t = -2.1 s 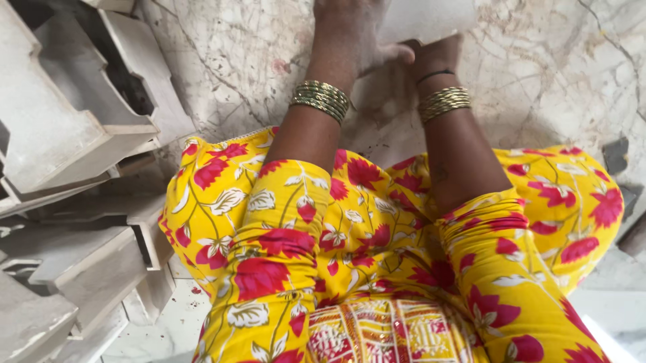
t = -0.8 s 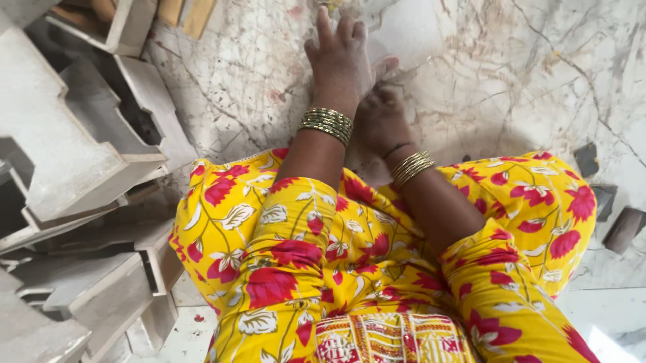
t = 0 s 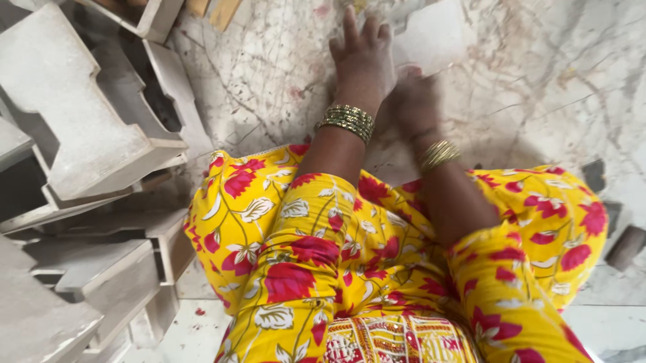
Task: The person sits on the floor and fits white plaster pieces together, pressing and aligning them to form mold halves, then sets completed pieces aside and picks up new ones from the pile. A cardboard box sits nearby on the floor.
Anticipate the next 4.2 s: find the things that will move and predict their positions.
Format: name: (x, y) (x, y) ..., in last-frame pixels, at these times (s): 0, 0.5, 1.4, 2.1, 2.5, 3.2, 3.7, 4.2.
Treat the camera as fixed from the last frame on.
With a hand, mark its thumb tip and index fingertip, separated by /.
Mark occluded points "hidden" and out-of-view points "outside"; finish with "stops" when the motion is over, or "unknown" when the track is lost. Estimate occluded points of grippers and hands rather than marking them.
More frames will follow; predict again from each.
white U-shaped holder piece: (419, 42) (420, 43) (409, 51) (377, 79) (375, 67) (396, 80) (403, 83) (412, 80)
small dark sandpaper piece: hidden hidden hidden (424, 96) (431, 63) (383, 83) (378, 94) hidden
left hand: (420, 71)/(383, 23) (418, 73)/(384, 24) (386, 97)/(380, 26) (356, 92)/(356, 62) (354, 60)/(346, 28) (366, 73)/(357, 86) (384, 72)/(359, 90) (400, 86)/(371, 98)
right hand: (405, 80)/(406, 77) (390, 108)/(397, 92) (355, 83)/(359, 57) (428, 129)/(429, 101) (426, 99)/(433, 68) (371, 132)/(379, 99) (370, 137)/(371, 103) (368, 130)/(382, 94)

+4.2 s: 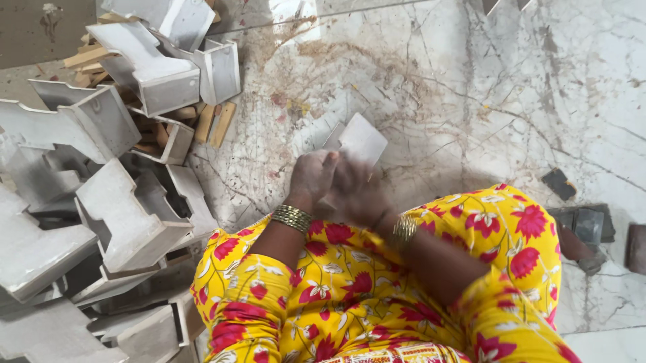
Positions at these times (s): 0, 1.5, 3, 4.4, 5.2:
white U-shaped holder piece: (353, 147) (331, 169) (311, 144) (330, 139) (324, 138)
small dark sandpaper piece: hidden (333, 142) hidden hidden (311, 103)
left hand: (340, 153)/(331, 167) (302, 126)/(320, 152) (282, 121)/(300, 128) (295, 111)/(303, 125) (308, 107)/(311, 127)
right hand: (337, 191)/(337, 162) (347, 139)/(341, 132) (331, 157)/(337, 122) (312, 175)/(316, 133) (330, 105)/(328, 84)

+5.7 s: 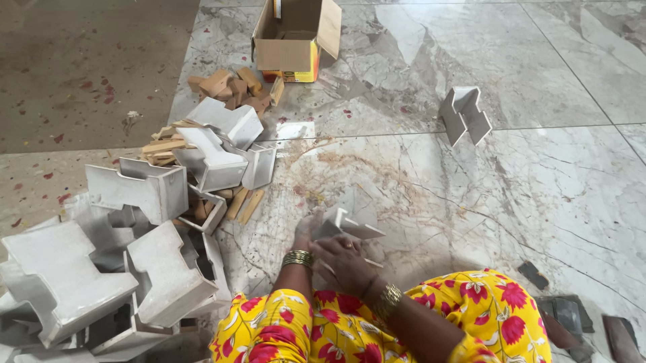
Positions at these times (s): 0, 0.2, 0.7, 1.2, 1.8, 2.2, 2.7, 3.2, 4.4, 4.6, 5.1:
white U-shaped holder piece: (345, 229) (361, 230) (338, 234) (333, 233) (338, 229) (332, 231) (331, 234) (337, 233) (336, 243) (341, 240) (337, 230)
small dark sandpaper piece: (325, 232) (328, 227) (336, 214) (357, 199) (325, 251) (337, 233) (341, 233) (328, 262) (348, 228) (332, 265) (337, 251)
left hand: (321, 202)/(331, 210) (326, 211)/(332, 211) (320, 201)/(319, 215) (321, 205)/(323, 218) (308, 203)/(308, 220) (317, 203)/(315, 219) (320, 208)/(317, 219) (313, 206)/(315, 212) (324, 212)/(323, 219) (318, 211)/(317, 224) (309, 205)/(309, 221)
right hand: (321, 262)/(315, 245) (312, 227)/(311, 205) (330, 230)/(324, 215) (352, 206)/(355, 190) (324, 263)/(323, 237) (347, 250)/(331, 227) (340, 261)/(335, 227) (344, 266)/(331, 240) (351, 241)/(344, 221) (341, 264)/(336, 243) (345, 269)/(341, 238)

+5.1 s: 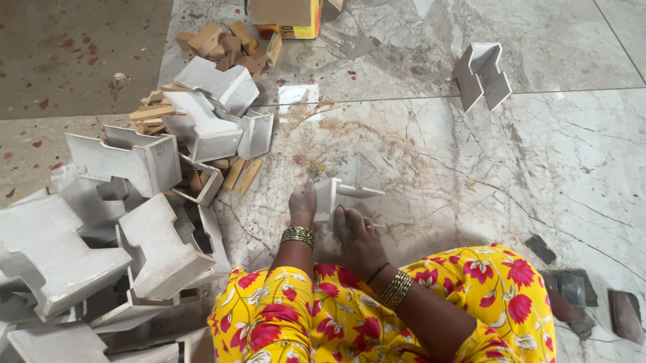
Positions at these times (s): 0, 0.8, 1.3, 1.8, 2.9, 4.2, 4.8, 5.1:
small dark sandpaper piece: (338, 222) (373, 217) (374, 210) (372, 205) (369, 207) stops
right hand: (347, 240)/(343, 209) (376, 238)/(368, 209) (372, 229)/(373, 200) (376, 226)/(372, 194) (373, 229)/(368, 196) stops

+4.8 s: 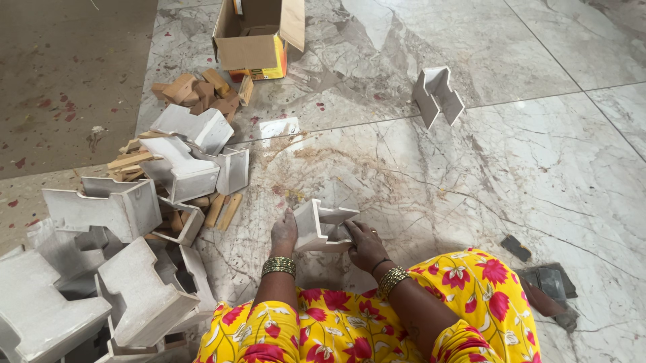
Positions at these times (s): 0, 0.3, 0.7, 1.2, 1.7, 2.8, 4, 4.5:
left hand: (289, 202)/(289, 216) (289, 202)/(288, 216) (289, 202)/(287, 216) (289, 202)/(287, 216) (289, 201)/(287, 216) (332, 221)/(292, 207) (323, 222)/(288, 207) (324, 222)/(289, 208)
right hand: (354, 248)/(347, 221) (354, 247)/(346, 220) (353, 247)/(346, 220) (354, 247)/(346, 221) (354, 247)/(346, 221) (351, 233)/(345, 212) (347, 238)/(343, 218) (347, 239)/(343, 218)

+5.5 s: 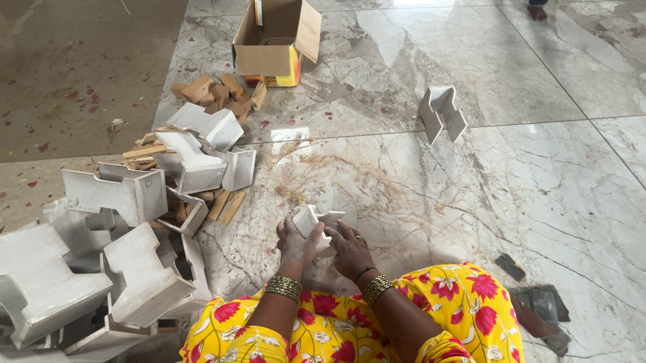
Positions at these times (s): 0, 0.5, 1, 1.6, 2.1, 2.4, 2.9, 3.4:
white U-shaped holder piece: (316, 228) (320, 232) (318, 235) (316, 233) (322, 230) (331, 226) (326, 232) (326, 224)
small dark sandpaper piece: hidden hidden (406, 214) (406, 208) (387, 218) (376, 224) (358, 234) (349, 223)
left hand: (323, 226)/(287, 214) (317, 227)/(285, 215) (315, 231)/(283, 216) (317, 230)/(285, 213) (333, 258)/(296, 214) (342, 252)/(304, 213) (322, 262)/(293, 215) (330, 254)/(295, 214)
right hand: (338, 249)/(327, 228) (369, 228)/(380, 209) (401, 219)/(412, 204) (394, 218)/(404, 205) (346, 252)/(332, 231) (360, 246)/(357, 220) (363, 249)/(353, 226) (359, 243)/(343, 217)

